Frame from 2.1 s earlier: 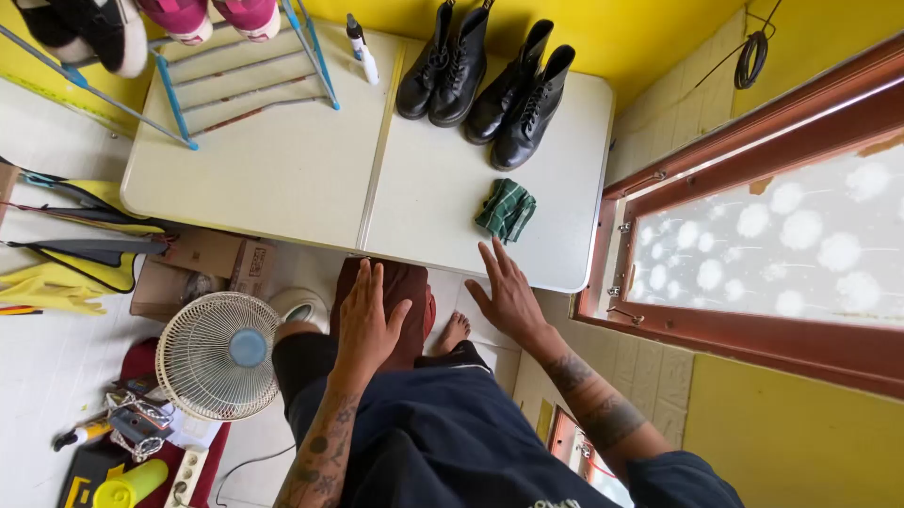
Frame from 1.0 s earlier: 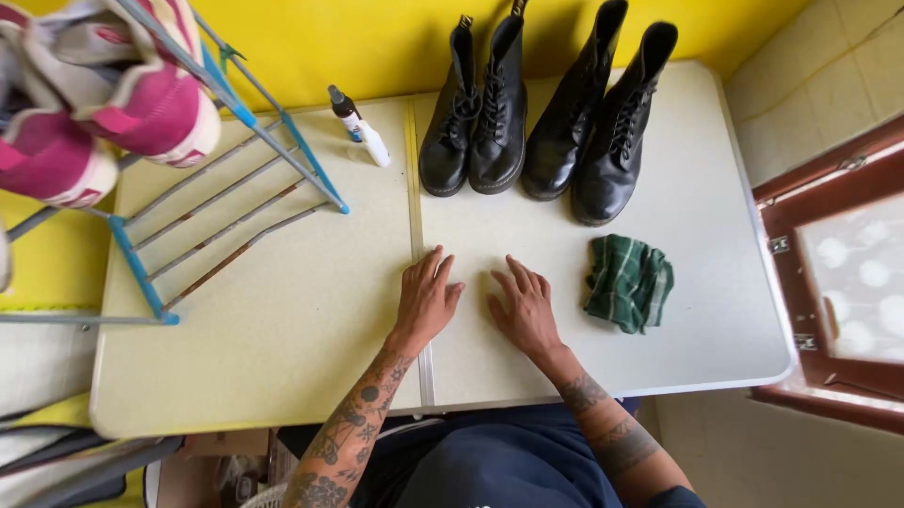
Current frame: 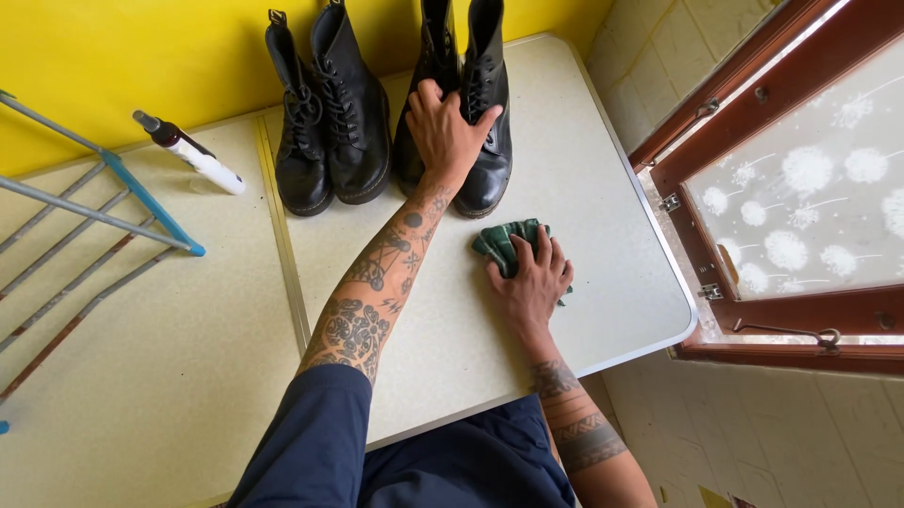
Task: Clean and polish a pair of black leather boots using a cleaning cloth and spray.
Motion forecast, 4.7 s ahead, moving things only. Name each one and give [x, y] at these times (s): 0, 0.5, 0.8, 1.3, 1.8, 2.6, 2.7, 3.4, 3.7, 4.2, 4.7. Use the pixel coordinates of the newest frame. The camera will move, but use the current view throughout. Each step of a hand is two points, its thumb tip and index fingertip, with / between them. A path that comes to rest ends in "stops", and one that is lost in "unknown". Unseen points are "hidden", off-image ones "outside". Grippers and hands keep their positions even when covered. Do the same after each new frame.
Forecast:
tall black leather boot: [486, 127] [485, 144] [356, 278] [358, 286] [477, 183] [497, 140] stops
black leather boot with yellow pull tab: [352, 113] [352, 113] [352, 113] [352, 113] [352, 113] [352, 113] [352, 113] [352, 113] [344, 93] [338, 264] [338, 276]
small white spray bottle: [215, 169] [215, 169] [215, 169] [215, 169] [215, 169] [215, 169] [215, 169] [219, 170] [222, 172] [196, 271] [228, 292]
left hand: [497, 106]/[460, 104] [466, 134]/[460, 133] [366, 254]/[361, 248] [345, 281]/[353, 272] [367, 193]/[379, 152] unknown
right hand: [491, 264]/[515, 237] [499, 265]/[517, 234] [501, 267]/[514, 233] [392, 252]/[426, 206] [516, 120]/[526, 102] [528, 85]/[569, 61] [544, 82]/[573, 62] [331, 157]/[365, 112] [336, 101]/[355, 69] [370, 264]/[353, 235] [404, 281]/[405, 234]

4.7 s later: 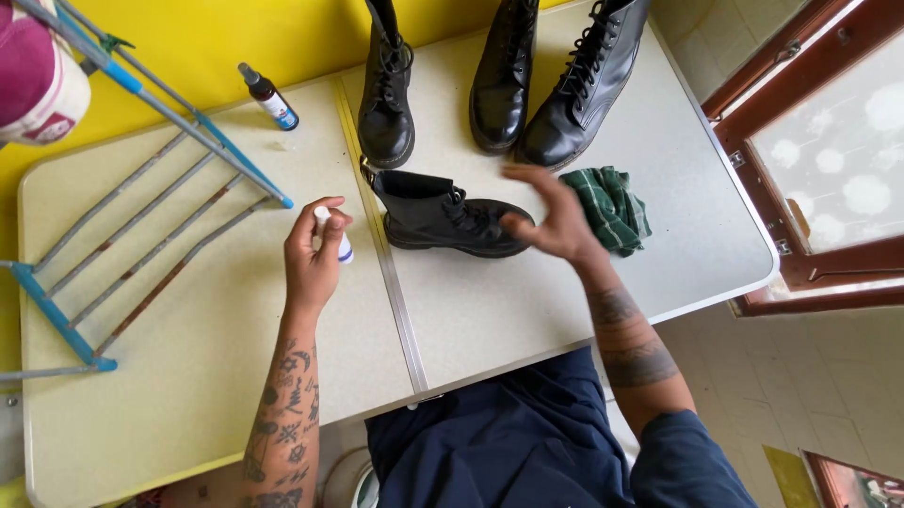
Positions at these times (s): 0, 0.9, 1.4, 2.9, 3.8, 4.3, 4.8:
black leather boot with yellow pull tab: [441, 217] [441, 217] [433, 228] [361, 242] [436, 203] [435, 203] [407, 231]
green plaid cloth: [609, 207] [542, 252] [501, 217] stops
small white spray bottle: [335, 236] [336, 247] [344, 265] [355, 281] [362, 268] [347, 256] [355, 250]
left hand: [337, 218]/[339, 206] [347, 242]/[346, 230] [344, 259]/[348, 248] [331, 281]/[365, 254] [337, 251]/[368, 246] [318, 223]/[362, 245] [347, 235]/[372, 239]
right hand: [506, 223]/[506, 176] [494, 208]/[510, 184] [426, 248]/[435, 237] [376, 299]/[386, 226] [484, 178]/[457, 183] [497, 181]/[472, 176] [456, 205]/[467, 179]

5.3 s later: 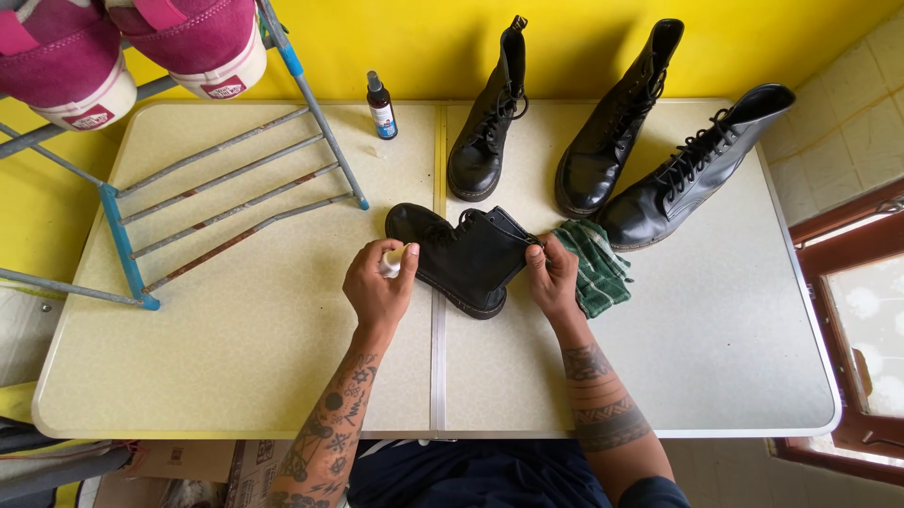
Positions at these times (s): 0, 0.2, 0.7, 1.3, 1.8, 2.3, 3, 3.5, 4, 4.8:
green plaid cloth: [593, 268] [593, 268] [593, 268] [593, 268] [570, 262] [585, 263] [606, 273] [597, 279] [590, 286] [624, 293]
small white spray bottle: [393, 262] [382, 264] [399, 278] [330, 253] [326, 262] stops
left hand: [412, 245]/[401, 251] [389, 245]/[398, 252] [419, 261]/[402, 293] [348, 259]/[336, 243] [352, 255]/[312, 242] [375, 296]/[347, 284] [598, 278]/[575, 239] [564, 273]/[572, 253] [562, 269]/[543, 239] [491, 330]/[503, 275]
right hand: [529, 246]/[536, 257] [529, 245]/[537, 256] [533, 241]/[543, 257] [537, 243]/[543, 251] [540, 300]/[579, 259] [572, 278]/[590, 265] [615, 274]/[592, 261] [592, 270]/[604, 257] [625, 267]/[596, 259] [642, 269]/[614, 257]

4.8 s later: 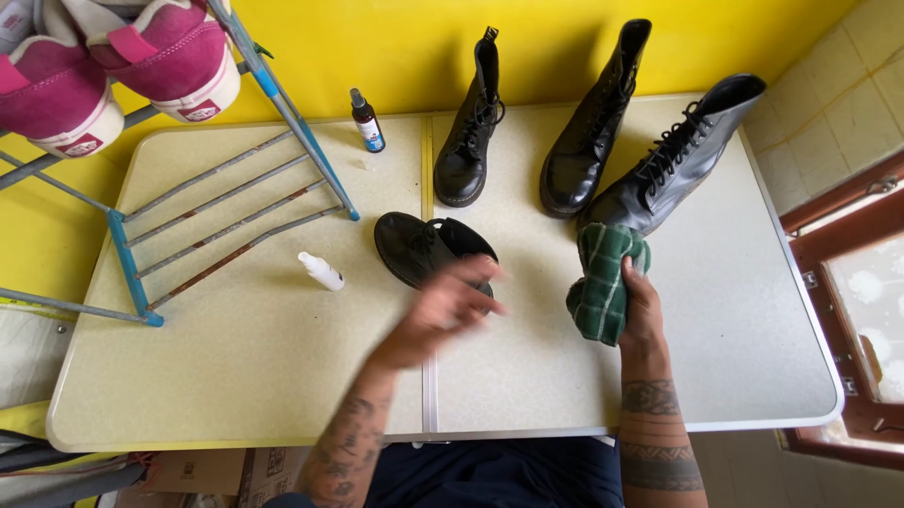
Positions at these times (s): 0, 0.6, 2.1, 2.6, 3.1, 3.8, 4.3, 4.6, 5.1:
black leather boot with yellow pull tab: [428, 251] [446, 266] [423, 239] [428, 255] [440, 247] [435, 245] [445, 248] [438, 250] [437, 249]
green plaid cloth: [606, 279] [574, 289] [443, 245] [442, 222] [470, 212] [453, 227] [470, 255] [452, 208] [457, 248]
left hand: [475, 319]/[488, 268] [440, 249]/[432, 237] [404, 237]/[423, 248] [428, 244]/[435, 262] [430, 243]/[433, 267] [433, 246]/[437, 263] stops
right hand: [630, 259]/[603, 249] [597, 268]/[573, 252] [433, 247]/[445, 200] [443, 232]/[450, 186] [464, 231]/[458, 189] [459, 242]/[457, 190] [474, 261]/[462, 221] [458, 238]/[447, 188] [464, 264]/[455, 219]

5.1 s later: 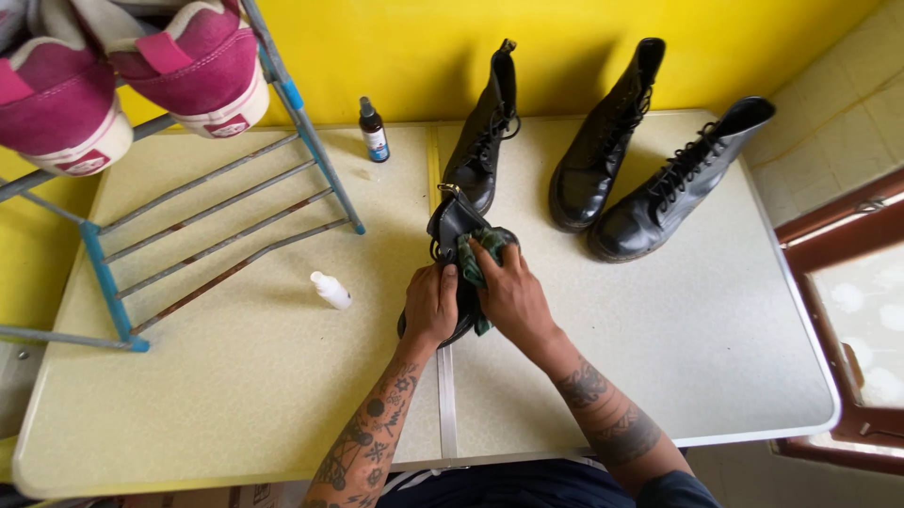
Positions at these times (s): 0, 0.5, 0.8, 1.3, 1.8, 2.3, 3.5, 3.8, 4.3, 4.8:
green plaid cloth: [479, 264] [472, 214] [488, 266] [468, 237] [489, 268] [486, 284] [500, 240] [478, 243] [485, 226] [486, 278]
right hand: [484, 280]/[475, 235] [473, 242]/[478, 195] [481, 279]/[481, 238] [472, 263]/[469, 216] [489, 273]/[491, 238] [499, 296]/[496, 266] [499, 264]/[489, 225] [487, 270]/[471, 225] [488, 261]/[474, 217] [494, 296]/[485, 258]

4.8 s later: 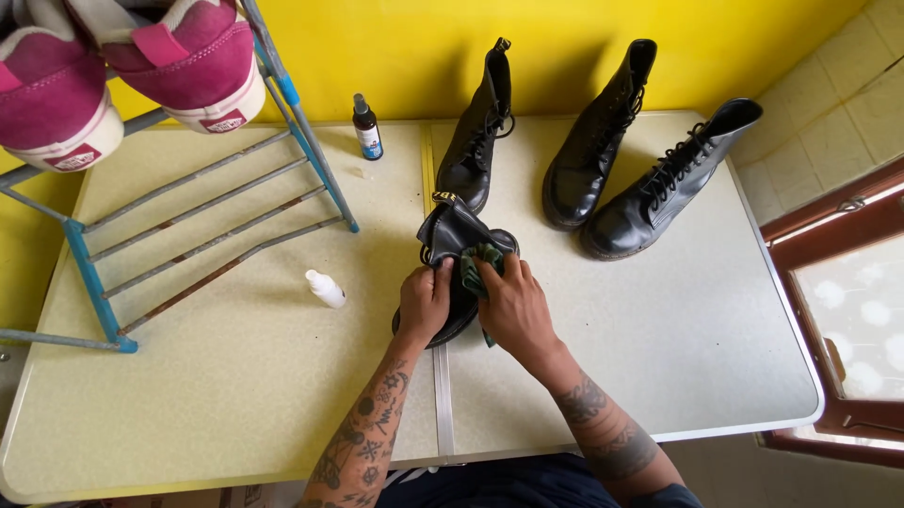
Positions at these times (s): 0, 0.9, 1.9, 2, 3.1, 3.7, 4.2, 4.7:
black leather boot with yellow pull tab: [452, 261] [460, 258] [465, 301] [473, 302] [481, 311] [469, 282] [476, 289] [469, 274]
green plaid cloth: [480, 272] [478, 268] [478, 245] [479, 245] [488, 236] [495, 247] [508, 277] [493, 302]
left hand: [449, 264]/[447, 280] [477, 273]/[465, 256] [476, 240]/[463, 253] [476, 242]/[464, 252] [469, 266]/[482, 260] [463, 275]/[467, 269] [476, 268]/[470, 291] [451, 248]/[465, 257]
right hand: [488, 290]/[478, 252] [492, 307]/[479, 252] [563, 364]/[538, 356] [589, 356]/[569, 330] [476, 266]/[492, 220] [482, 268]/[496, 226] [499, 289]/[493, 251] [506, 313]/[502, 270]

